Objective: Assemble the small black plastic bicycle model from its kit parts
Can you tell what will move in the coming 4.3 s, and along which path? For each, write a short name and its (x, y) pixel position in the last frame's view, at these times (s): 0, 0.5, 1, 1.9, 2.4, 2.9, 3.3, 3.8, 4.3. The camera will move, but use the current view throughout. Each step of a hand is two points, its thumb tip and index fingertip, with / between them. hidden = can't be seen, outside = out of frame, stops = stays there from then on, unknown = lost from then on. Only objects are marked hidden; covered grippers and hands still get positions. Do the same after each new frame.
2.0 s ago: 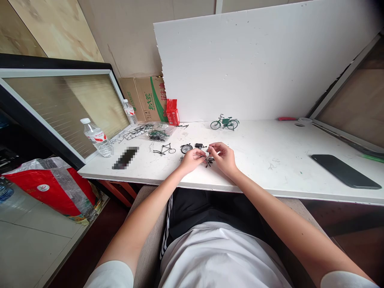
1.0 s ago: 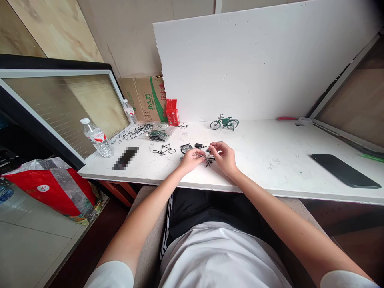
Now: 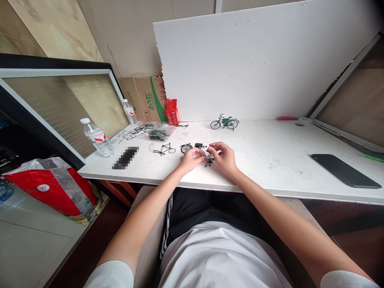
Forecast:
right hand: (209, 147)/(209, 147) (209, 147)/(209, 148) (209, 147)/(210, 149) (209, 147)/(210, 149) (208, 148)/(209, 150) (207, 151)/(207, 152) (205, 152)/(205, 153) stops

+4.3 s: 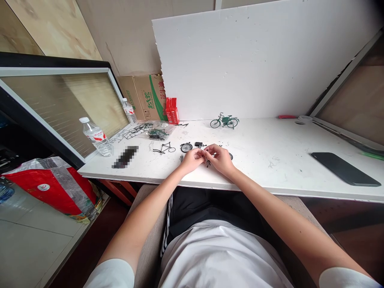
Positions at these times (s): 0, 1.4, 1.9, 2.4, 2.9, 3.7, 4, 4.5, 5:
small thin bicycle model part: (202, 153) (201, 152) (200, 151) (195, 149) stops
left hand: (206, 159)/(205, 156) (202, 150)/(201, 149) (200, 148)/(198, 147) (195, 145)/(193, 145) (195, 145)/(192, 145) (197, 145)/(196, 146) (197, 145)/(196, 147) (198, 147)/(197, 148) (196, 146)/(194, 149)
right hand: (204, 151)/(205, 152) (211, 145)/(213, 147) (210, 147)/(211, 148) (205, 152)/(202, 151) (205, 152)/(203, 155) (205, 152)/(205, 152) (205, 153)/(204, 155) (206, 151)/(204, 158) (206, 154)/(205, 154)

